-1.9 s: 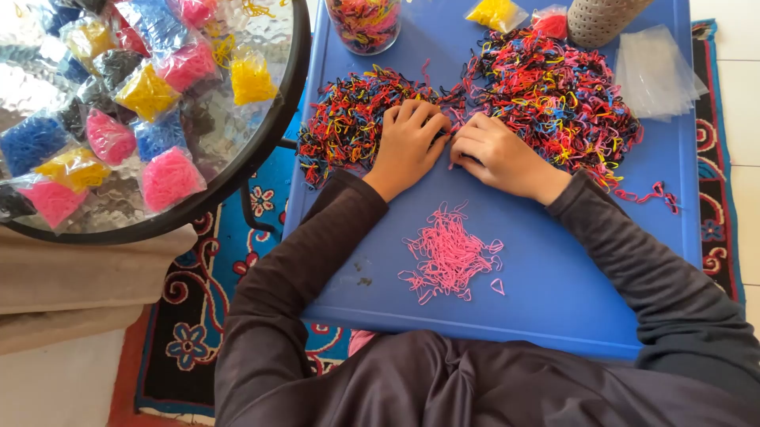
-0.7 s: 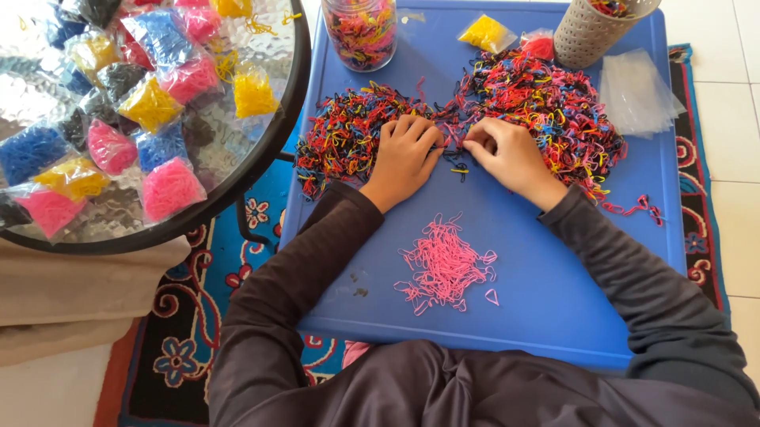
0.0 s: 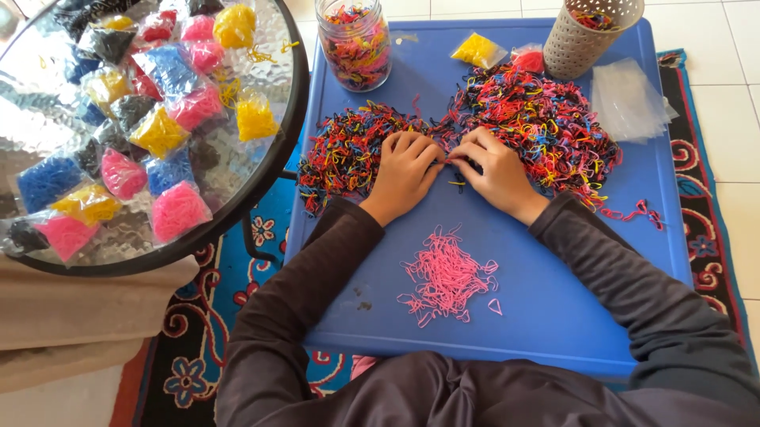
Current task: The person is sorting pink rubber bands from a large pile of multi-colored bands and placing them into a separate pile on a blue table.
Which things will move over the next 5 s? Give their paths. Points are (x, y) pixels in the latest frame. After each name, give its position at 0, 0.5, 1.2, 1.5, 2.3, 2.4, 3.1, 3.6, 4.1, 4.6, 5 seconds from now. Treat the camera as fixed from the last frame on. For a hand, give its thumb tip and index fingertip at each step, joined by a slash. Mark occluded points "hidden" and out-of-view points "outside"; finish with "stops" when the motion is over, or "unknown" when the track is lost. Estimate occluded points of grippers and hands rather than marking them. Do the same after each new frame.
pink rubber band: (446, 160) (450, 157) (456, 154) (449, 201) (441, 228) stops
left hand: (445, 161)/(437, 160) (445, 160)/(440, 152) (445, 154)/(435, 159) (437, 151)/(431, 155) (437, 154)/(435, 153) (438, 155)/(435, 155) (429, 149)/(430, 150) (442, 160)/(433, 154) (438, 152)/(430, 157) (441, 143)/(432, 157) (440, 154)/(439, 150)
right hand: (454, 160)/(452, 154) (457, 155)/(460, 153) (461, 148)/(462, 151) (442, 187)/(448, 188) (453, 155)/(452, 151) (457, 152)/(454, 149) (465, 143)/(466, 139) (462, 147)/(453, 147) (458, 146)/(457, 147) (450, 152)/(451, 151) (457, 150)/(456, 149)

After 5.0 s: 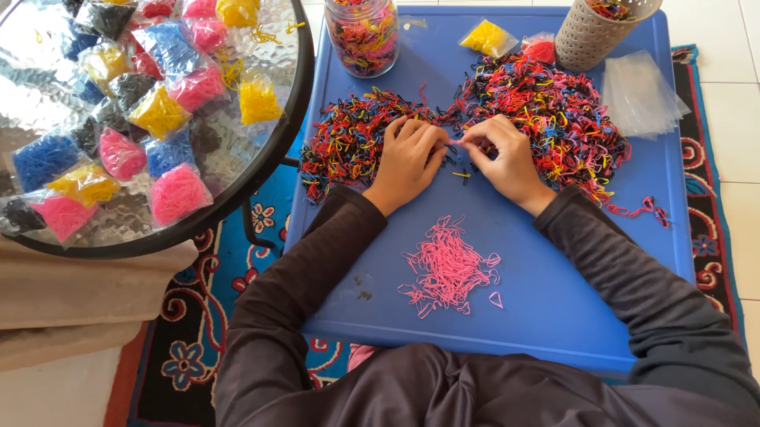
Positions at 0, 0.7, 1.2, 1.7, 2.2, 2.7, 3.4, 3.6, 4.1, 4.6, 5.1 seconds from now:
pink rubber band: (454, 142) (449, 215) (449, 225) (450, 216) (450, 205) (450, 205) (450, 205) (450, 205) (450, 205) (450, 205) hidden
pink rubber band: hidden hidden hidden hidden hidden hidden (456, 147) (456, 148) (469, 217) hidden hidden
left hand: (446, 145)/(446, 141) (445, 146)/(449, 143) (446, 141)/(447, 148) (445, 146)/(453, 139) (451, 152)/(454, 144) (458, 166)/(464, 162) (452, 144)/(444, 149) (453, 146)/(445, 150) (463, 179)/(461, 174) (455, 163)/(453, 163) (454, 157)/(457, 154)
right hand: (464, 141)/(464, 140) (453, 207)/(453, 210) (450, 228)/(453, 220) (454, 216)/(455, 215) (473, 122)/(467, 117) (469, 132)/(472, 126) (475, 129)/(473, 120) (464, 143)/(463, 132) (469, 192)/(474, 195) (459, 185)/(448, 189) (467, 135)/(467, 136)

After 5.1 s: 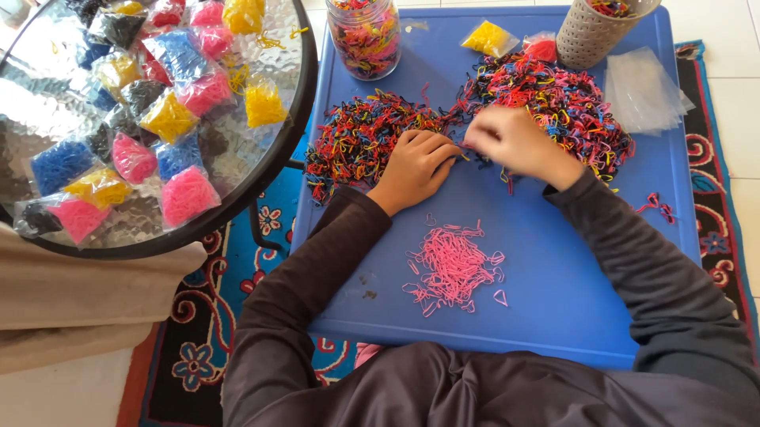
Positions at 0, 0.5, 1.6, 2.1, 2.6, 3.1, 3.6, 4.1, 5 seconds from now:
left hand: (455, 156)/(459, 153) (446, 150)/(456, 141) (448, 142)/(444, 147) (444, 149)/(451, 148) (451, 152)/(449, 150) (455, 154)/(453, 150) (462, 154)/(461, 141) (457, 153)/(448, 155) (451, 149)/(456, 138)
right hand: (468, 135)/(468, 136) (472, 114)/(476, 114) (479, 131)/(480, 115) (462, 177)/(466, 181) (467, 163)/(471, 155) (472, 152)/(470, 150) (481, 131)/(483, 129) (472, 156)/(472, 153) (469, 209)/(461, 214)

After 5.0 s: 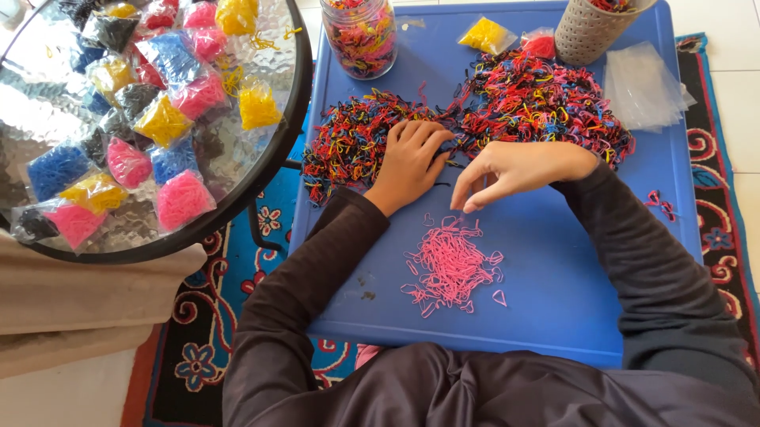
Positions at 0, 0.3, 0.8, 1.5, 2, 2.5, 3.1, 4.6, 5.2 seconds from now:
left hand: (448, 149)/(452, 137) (446, 148)/(447, 140) (448, 152)/(452, 146) (448, 143)/(440, 148) (445, 147)/(456, 135) (451, 159)/(459, 145) (442, 146)/(452, 133) (461, 162)/(469, 152) (453, 158)/(460, 145)
right hand: (466, 210)/(458, 214) (458, 138)/(460, 128) (467, 109)/(470, 111) (457, 139)/(452, 133) (475, 151)/(474, 138) (483, 143)/(481, 135) (480, 143)/(479, 131) (479, 122)/(463, 93) (472, 135)/(475, 122)

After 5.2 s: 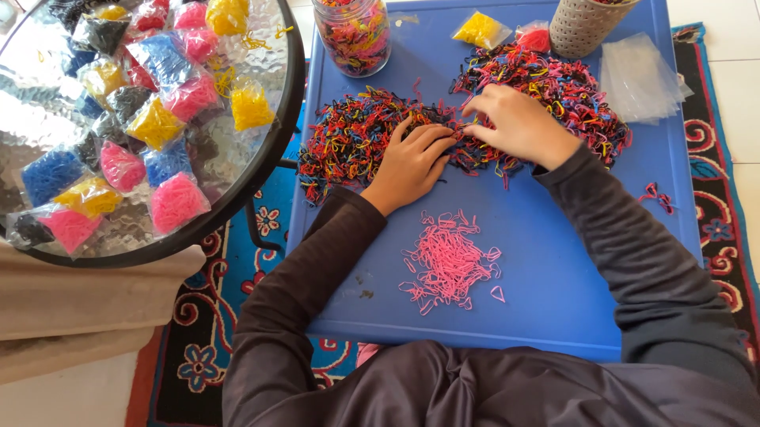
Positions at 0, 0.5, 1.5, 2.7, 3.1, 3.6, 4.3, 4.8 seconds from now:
small bunch of pink rubber bands: hidden hidden hidden (466, 114) (460, 127) (456, 138) (470, 123) (465, 130)
left hand: (448, 154)/(455, 141) (445, 150)/(448, 140) (443, 138)/(441, 140) stops
right hand: (467, 131)/(470, 117) (477, 120)/(482, 116) (467, 132)/(463, 133) (468, 119)/(469, 112) (468, 130)/(463, 125) (462, 138)/(460, 132) (476, 130)/(479, 125) (477, 129)/(475, 130)

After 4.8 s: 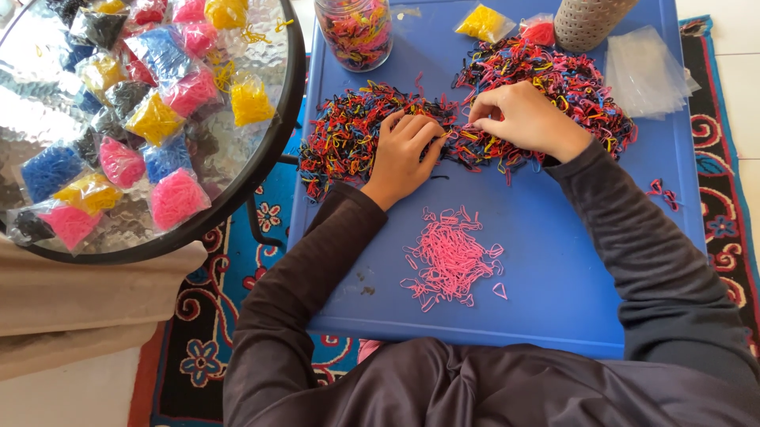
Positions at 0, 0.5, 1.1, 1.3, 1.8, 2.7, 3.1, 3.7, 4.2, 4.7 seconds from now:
small bunch of pink rubber bands: (468, 126) (452, 135) (460, 179) (460, 214) hidden hidden hidden hidden hidden hidden
left hand: (443, 134)/(440, 139) (445, 134)/(442, 138) (435, 130)/(438, 126) (432, 131)/(441, 121) (452, 150)/(457, 145) (458, 155)/(463, 142) (453, 151)/(456, 140) (452, 145)/(455, 132) (451, 139)/(451, 132) (440, 145)/(450, 138)
right hand: (480, 125)/(478, 125) (460, 137)/(459, 133) (470, 182)/(468, 184) (473, 187)/(466, 193) (481, 133)/(485, 128) (493, 136)/(487, 138) (471, 151)/(475, 147) (464, 142)/(467, 134) (453, 193)/(456, 195) (472, 103)/(470, 106)

